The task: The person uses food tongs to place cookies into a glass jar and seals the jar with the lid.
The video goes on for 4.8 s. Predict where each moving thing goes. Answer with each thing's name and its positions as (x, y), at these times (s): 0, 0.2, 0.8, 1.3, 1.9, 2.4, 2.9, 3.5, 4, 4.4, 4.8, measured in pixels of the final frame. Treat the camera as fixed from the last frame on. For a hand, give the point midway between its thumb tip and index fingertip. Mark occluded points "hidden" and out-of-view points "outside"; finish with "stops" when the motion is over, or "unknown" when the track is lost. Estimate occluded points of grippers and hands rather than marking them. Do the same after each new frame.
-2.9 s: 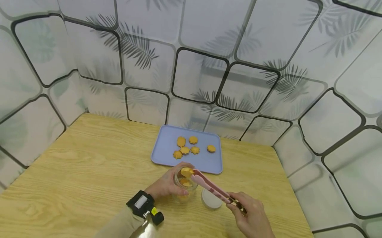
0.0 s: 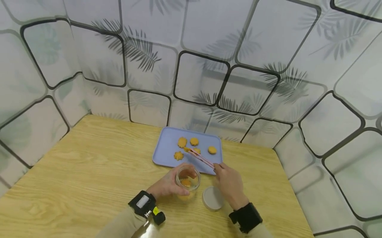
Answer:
pink food tongs: (203, 160) (208, 165) (217, 175) (219, 189) (218, 190) (218, 191) (218, 191) (217, 191) (221, 181) (211, 165) (209, 161)
golden flower-shaped cookie: (186, 149) (189, 150) (195, 156) (193, 170) (192, 172) (191, 173) (191, 173) (186, 184) stops
right hand: (214, 168) (216, 172) (226, 185) (228, 197) (228, 199) (228, 200) (228, 201) (227, 201) (227, 190) (219, 174) (216, 170)

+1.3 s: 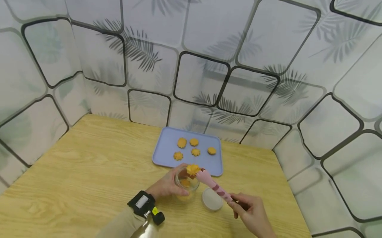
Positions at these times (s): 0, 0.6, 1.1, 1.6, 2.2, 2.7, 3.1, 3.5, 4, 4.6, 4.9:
pink food tongs: (218, 189) (218, 191) (217, 191) (217, 192) (216, 191) (220, 181) (211, 166) (208, 161) stops
golden flower-shaped cookie: (193, 171) (192, 172) (191, 173) (191, 173) (186, 184) stops
right hand: (227, 198) (227, 199) (227, 200) (227, 201) (227, 201) (227, 190) (219, 174) (216, 170) (213, 166) (214, 167) (216, 171)

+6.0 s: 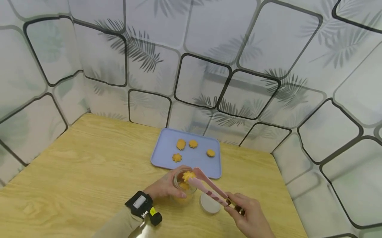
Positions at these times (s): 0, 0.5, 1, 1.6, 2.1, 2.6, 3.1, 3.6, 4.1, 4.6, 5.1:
pink food tongs: (214, 190) (212, 192) (211, 192) (212, 193) (212, 193) (216, 179) (195, 164) (191, 164) (195, 166) (202, 167) (207, 167)
golden flower-shaped cookie: (189, 176) (187, 177) (187, 178) (188, 180) (186, 185) stops
golden flower-shaped cookie: (177, 157) (177, 157) (177, 157) (177, 157) (177, 157) (177, 157) (177, 157) (177, 158) (182, 159) (185, 160) (168, 162)
right hand: (224, 200) (222, 200) (221, 200) (221, 202) (222, 202) (222, 186) (203, 173) (199, 173) (206, 177) (211, 176) (214, 175)

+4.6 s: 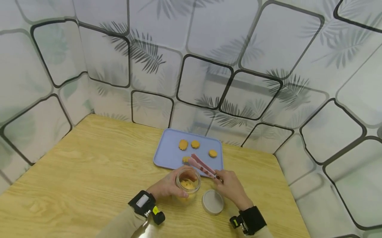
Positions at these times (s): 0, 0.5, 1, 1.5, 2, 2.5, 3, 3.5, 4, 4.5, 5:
pink food tongs: (204, 167) (209, 167) (190, 165) (180, 161) (184, 163) (198, 162) (214, 178) (216, 185) (214, 186) (226, 165) (223, 161)
golden flower-shaped cookie: (187, 160) (170, 161) (170, 161) (170, 161) (167, 159) (178, 155) (190, 165) (189, 173) (189, 181) stops
right hand: (213, 176) (216, 175) (200, 171) (191, 167) (196, 170) (207, 169) (223, 186) (226, 192) (225, 194) (234, 175) (230, 171)

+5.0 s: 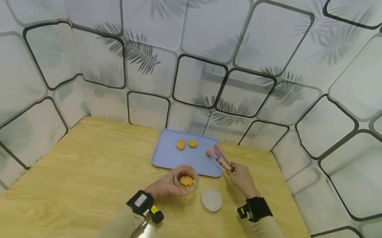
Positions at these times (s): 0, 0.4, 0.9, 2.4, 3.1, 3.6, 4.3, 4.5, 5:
pink food tongs: (220, 159) (219, 162) (221, 173) (204, 186) (202, 151) (193, 151) (196, 154) (202, 155) (215, 177)
round golden cookie: (212, 151) (212, 152) (203, 156) (183, 175) (183, 180) stops
round golden cookie: (181, 143) (181, 143) (181, 143) (181, 143) (181, 143) (181, 143) (180, 143) (184, 145) (193, 163)
right hand: (227, 169) (227, 171) (228, 183) (216, 194) (208, 163) (200, 160) (204, 163) (211, 167) (225, 190)

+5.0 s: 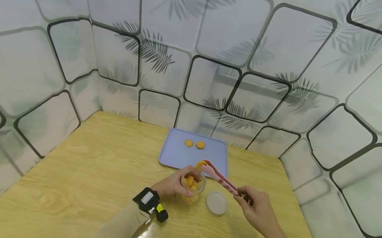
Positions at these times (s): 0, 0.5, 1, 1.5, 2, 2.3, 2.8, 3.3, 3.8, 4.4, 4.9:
pink food tongs: (223, 180) (221, 191) (225, 186) (219, 159) (209, 153) (210, 154) (215, 160) (220, 172) (219, 187) (217, 190) (214, 187)
round golden cookie: (202, 165) (194, 177) (195, 181) (195, 181) (195, 181) (195, 181) (195, 181) (195, 181) hidden hidden hidden
round golden cookie: (201, 145) (201, 145) (201, 145) (201, 145) (201, 145) (203, 144) (202, 149) (202, 156) (196, 172) (193, 175) (190, 180)
right hand: (233, 194) (233, 203) (235, 199) (226, 169) (216, 163) (218, 163) (223, 171) (228, 184) (229, 199) (226, 203) (224, 200)

